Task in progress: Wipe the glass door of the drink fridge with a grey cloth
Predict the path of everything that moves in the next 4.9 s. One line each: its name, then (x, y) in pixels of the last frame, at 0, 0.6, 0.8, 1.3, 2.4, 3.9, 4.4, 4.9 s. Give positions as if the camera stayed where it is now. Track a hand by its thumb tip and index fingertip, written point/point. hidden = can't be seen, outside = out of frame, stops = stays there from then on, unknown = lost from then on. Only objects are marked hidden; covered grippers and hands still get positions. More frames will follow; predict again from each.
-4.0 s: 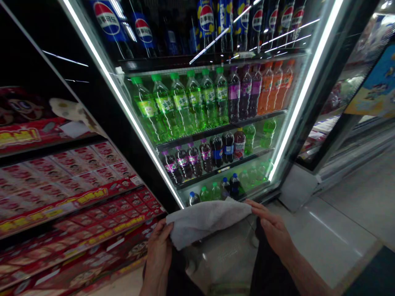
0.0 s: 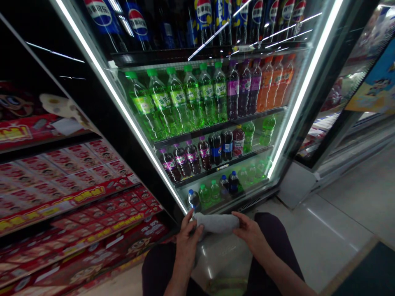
grey cleaning cloth: (216, 223) (226, 230) (224, 228) (221, 227) (220, 227) (224, 226) (223, 150) (191, 192)
left hand: (201, 225)/(203, 225) (212, 232)/(204, 210) (210, 232)/(202, 210) (205, 225)/(205, 224) (207, 227)/(207, 225) (215, 262)/(225, 255) (161, 252)/(163, 245) (166, 252)/(168, 249)
right hand: (233, 231)/(231, 216) (239, 210)/(235, 215) (240, 207)/(234, 210) (235, 221)/(226, 218) (234, 237)/(228, 216) (231, 215)/(226, 217) (213, 167)/(216, 151) (199, 201)/(188, 199)

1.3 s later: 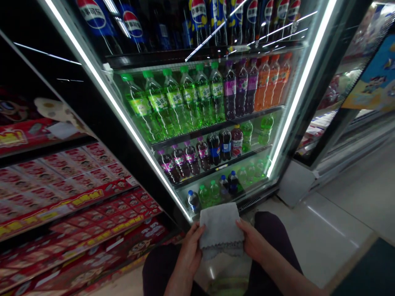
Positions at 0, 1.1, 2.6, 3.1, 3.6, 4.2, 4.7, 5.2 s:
grey cleaning cloth: (221, 228) (220, 227) (224, 226) (222, 150) (190, 193) (229, 135) (171, 172) (191, 210)
left hand: (205, 226)/(205, 225) (207, 228)/(207, 225) (215, 263)/(225, 255) (162, 254)/(164, 246) (166, 253)/(169, 250) unknown
right hand: (235, 221)/(226, 218) (234, 238)/(228, 216) (230, 215)/(226, 217) (212, 167)/(214, 151) (199, 201)/(187, 200) (221, 149)/(222, 135) (180, 184)/(164, 183) (199, 217)/(192, 216)

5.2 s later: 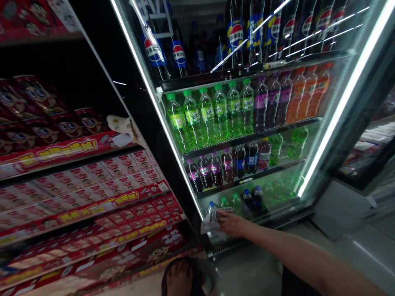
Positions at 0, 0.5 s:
grey cleaning cloth: (214, 222) (214, 141)
right hand: (222, 231)/(215, 229) (203, 168)/(199, 150)

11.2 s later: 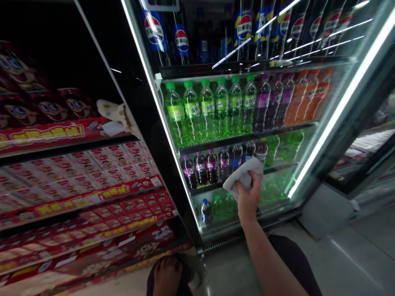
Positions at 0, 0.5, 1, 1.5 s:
grey cleaning cloth: hidden (209, 183) (201, 219) (192, 131)

